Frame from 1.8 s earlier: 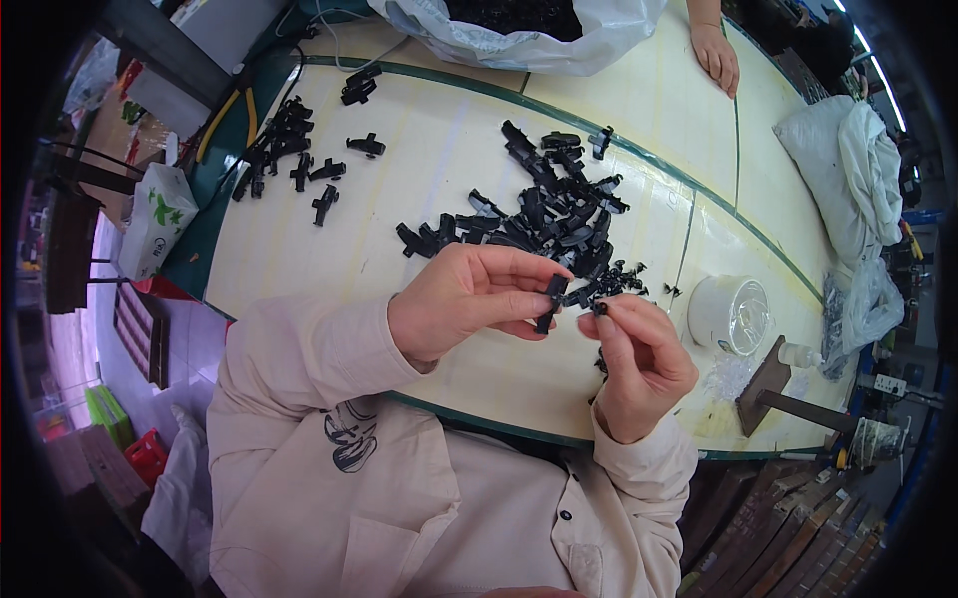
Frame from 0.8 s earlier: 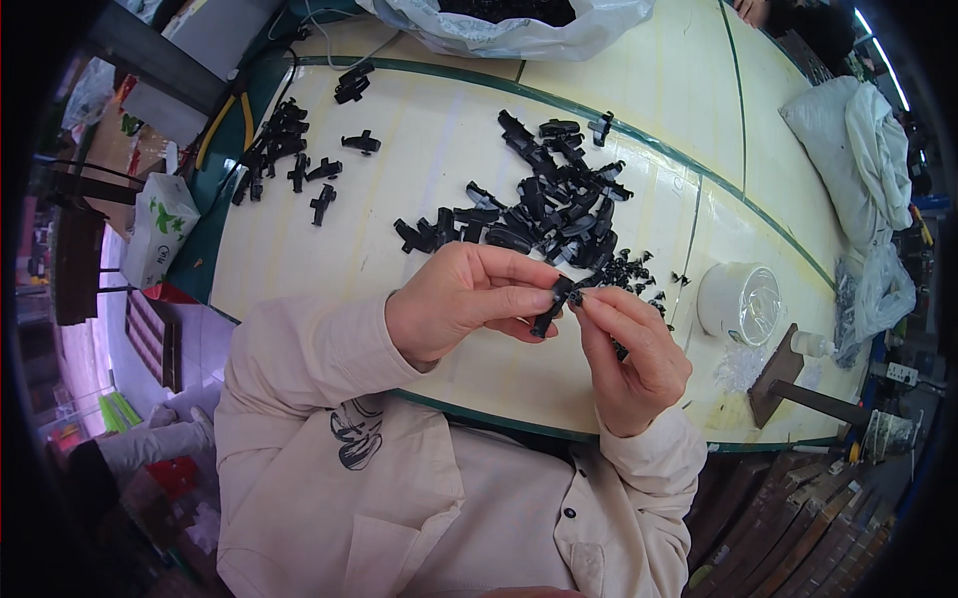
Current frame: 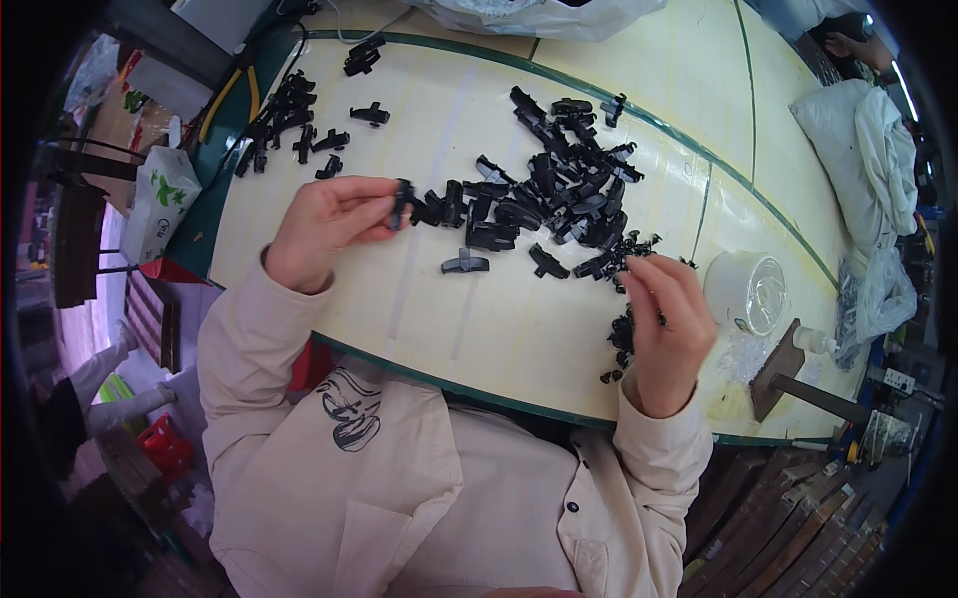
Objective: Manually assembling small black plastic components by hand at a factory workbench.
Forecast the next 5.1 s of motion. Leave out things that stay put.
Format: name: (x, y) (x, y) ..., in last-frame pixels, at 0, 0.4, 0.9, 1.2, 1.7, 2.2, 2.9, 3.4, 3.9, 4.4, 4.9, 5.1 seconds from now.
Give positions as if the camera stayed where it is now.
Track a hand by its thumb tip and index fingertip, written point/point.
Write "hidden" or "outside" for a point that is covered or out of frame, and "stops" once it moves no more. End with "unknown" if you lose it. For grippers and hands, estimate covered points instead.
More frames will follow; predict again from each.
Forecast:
black plastic clip: (401, 205) (324, 158) stops
black plastic clip: (465, 263) (465, 263) (531, 305) (577, 334) (542, 341) (553, 337) (521, 292) (559, 302) (558, 293) (556, 295) (570, 288) (474, 261)
small black plastic cap: hidden hidden (606, 279) (612, 310) (567, 316) (581, 312) (758, 308) (599, 319) (581, 288) (577, 285) (589, 268) hidden
left hand: (395, 204)/(406, 190) (325, 184)/(321, 165) (536, 280)/(547, 261) (558, 319)/(570, 308) (555, 316)/(556, 323) (558, 315)/(563, 312) (512, 293)/(533, 295) (551, 306)/(574, 270) (556, 282)/(583, 270) (554, 282)/(580, 273) (569, 276)/(588, 262) (500, 218)/(507, 207)
right hand: (633, 281)/(652, 258) (653, 313)/(659, 288) (621, 291)/(624, 274) (623, 318)/(629, 302) (590, 334)/(580, 317) (602, 330)/(602, 311) (764, 324)/(772, 315) (605, 337)/(614, 315) (596, 301)/(601, 288) (592, 304)/(598, 288) (608, 294)/(606, 276) (655, 267)/(655, 250)

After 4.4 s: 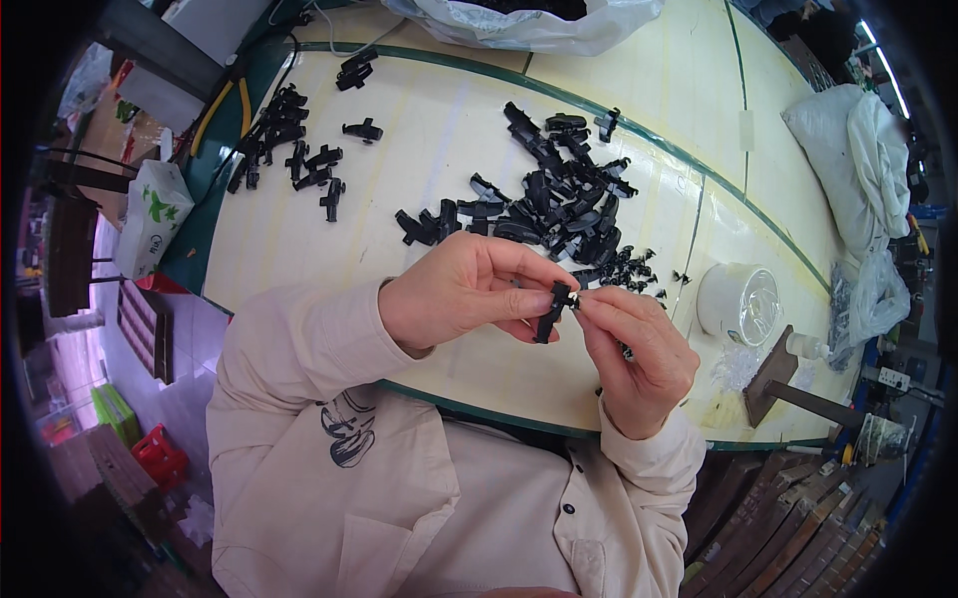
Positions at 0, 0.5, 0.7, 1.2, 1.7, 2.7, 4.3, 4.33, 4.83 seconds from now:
black plastic clip: (552, 312) (565, 304) (469, 279) (278, 232) (272, 226) stops
small black plastic cap: (572, 300) (584, 283) hidden hidden hidden hidden hidden hidden hidden
left hand: (549, 299)/(574, 288) (564, 291)/(583, 276) (494, 234)/(501, 222) (292, 216)/(281, 213) (394, 347)/(398, 321) (330, 397)/(320, 376) (583, 332)/(583, 330) (586, 335)/(586, 332) (504, 293)/(505, 245)
right hand: (587, 319)/(593, 303) (603, 308)/(601, 291) (649, 279)/(648, 263) (657, 308)/(658, 291) (587, 446)/(596, 441) (640, 390)/(649, 378) (596, 346)/(601, 331) (597, 345)/(602, 331) (670, 338)/(679, 325)

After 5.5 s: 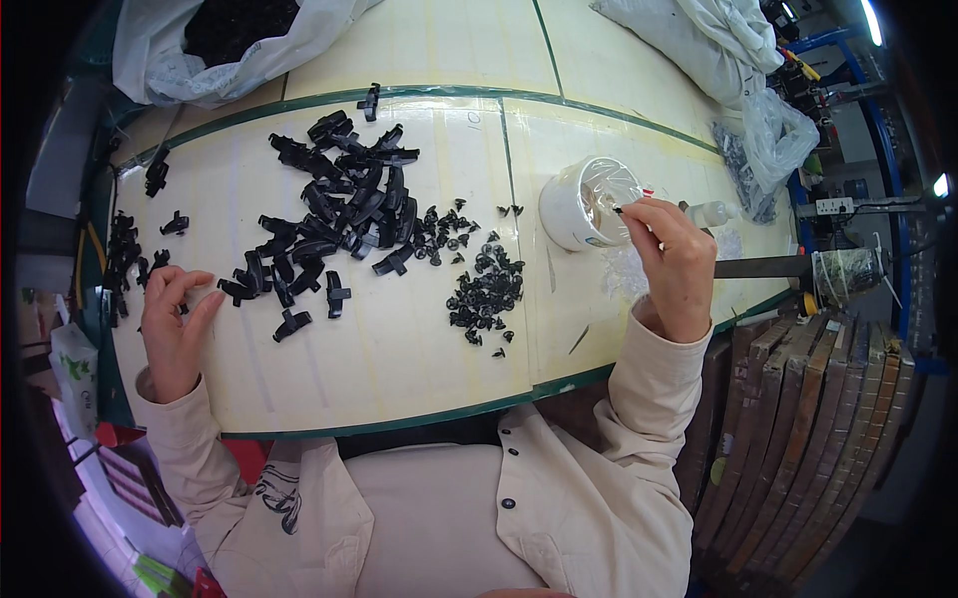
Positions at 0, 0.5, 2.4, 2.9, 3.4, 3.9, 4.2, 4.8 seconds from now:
black plastic clip: (235, 290) (232, 293) (334, 330) (339, 317) (202, 302) (272, 316) (275, 322) (277, 321)
small black plastic cap: (618, 211) (552, 220) (398, 295) (375, 280) (354, 267) (354, 267) (359, 265) (360, 277)
left hand: (211, 305)/(202, 280) (252, 291)/(233, 277) (347, 308)/(367, 281) (339, 306)/(353, 274) (197, 300)/(197, 281) (279, 302)/(292, 281) (285, 308)/(301, 283) (290, 302)/(305, 284)
right hand: (634, 220)/(634, 209) (557, 239)/(553, 224) (403, 319)/(392, 298) (424, 291)/(408, 274) (461, 261)/(450, 241) (392, 273)/(372, 253) (389, 268)/(370, 249) (399, 276)/(381, 262)

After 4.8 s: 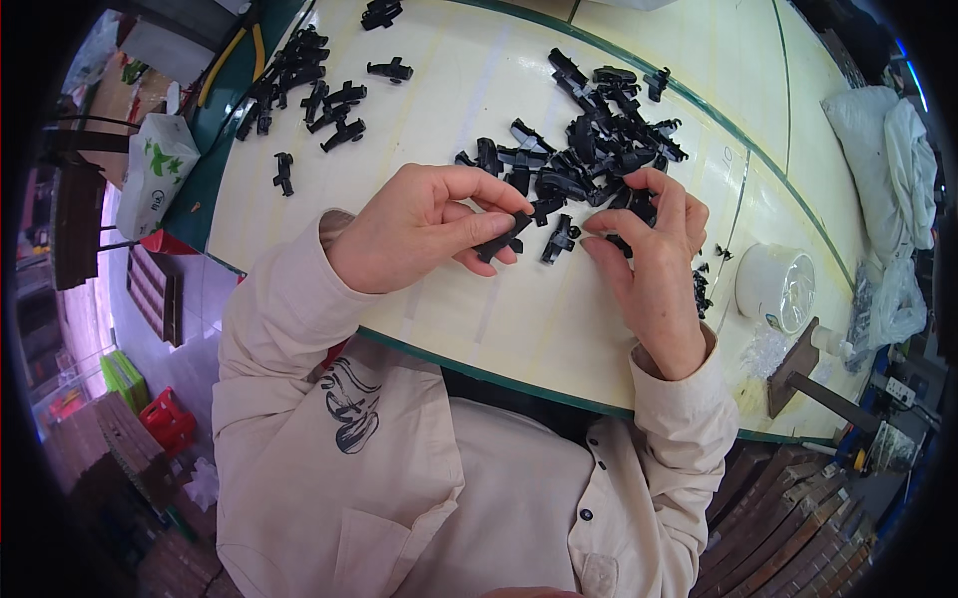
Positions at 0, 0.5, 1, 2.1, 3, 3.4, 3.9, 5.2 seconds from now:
black plastic clip: (504, 236) (498, 239) (503, 253) (529, 367) (536, 297) (541, 311) (536, 306) (577, 273)
small black plastic cap: (575, 232) (575, 232) (581, 241) (573, 260) (570, 287) (569, 287) (567, 289) (598, 268)
left hand: (507, 221)/(523, 210) (498, 226)/(518, 215) (506, 242)/(525, 229) (515, 359)/(550, 269) (521, 297)/(533, 274) (527, 303)/(533, 293) (526, 299)/(536, 288) (559, 261)/(565, 243)
right hand: (603, 250)/(599, 230) (594, 254)/(601, 228) (597, 259)/(602, 241) (597, 275)/(589, 254) (597, 306)/(599, 284) (584, 300)/(587, 288) (580, 300)/(585, 293) (608, 283)/(613, 279)

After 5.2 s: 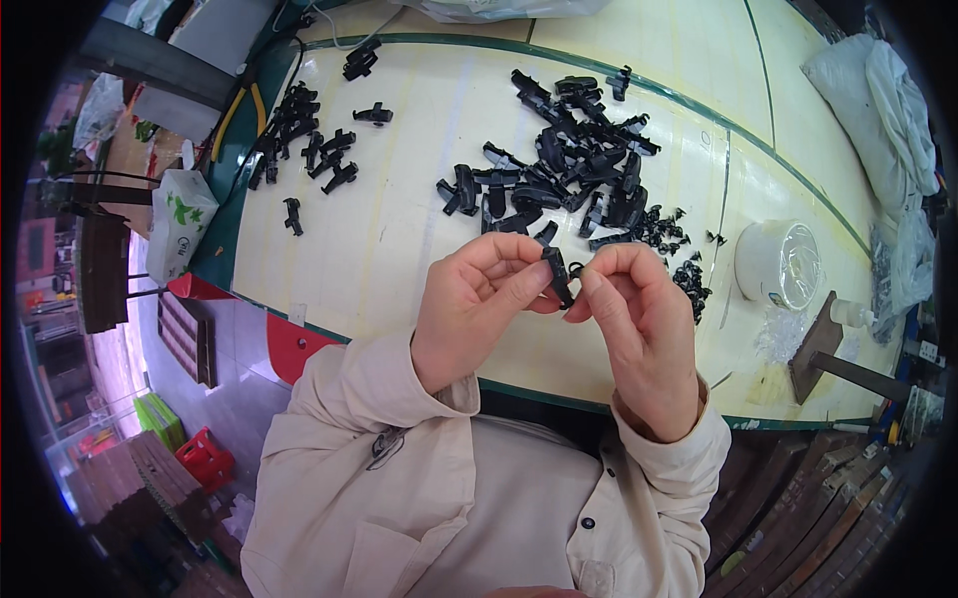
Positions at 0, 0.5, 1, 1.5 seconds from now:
small black plastic cap: (576, 271) (568, 265) (557, 268) (565, 273)
left hand: (537, 269)/(544, 252) (519, 278)/(519, 257) (525, 282)/(523, 260) (536, 285)/(547, 274)

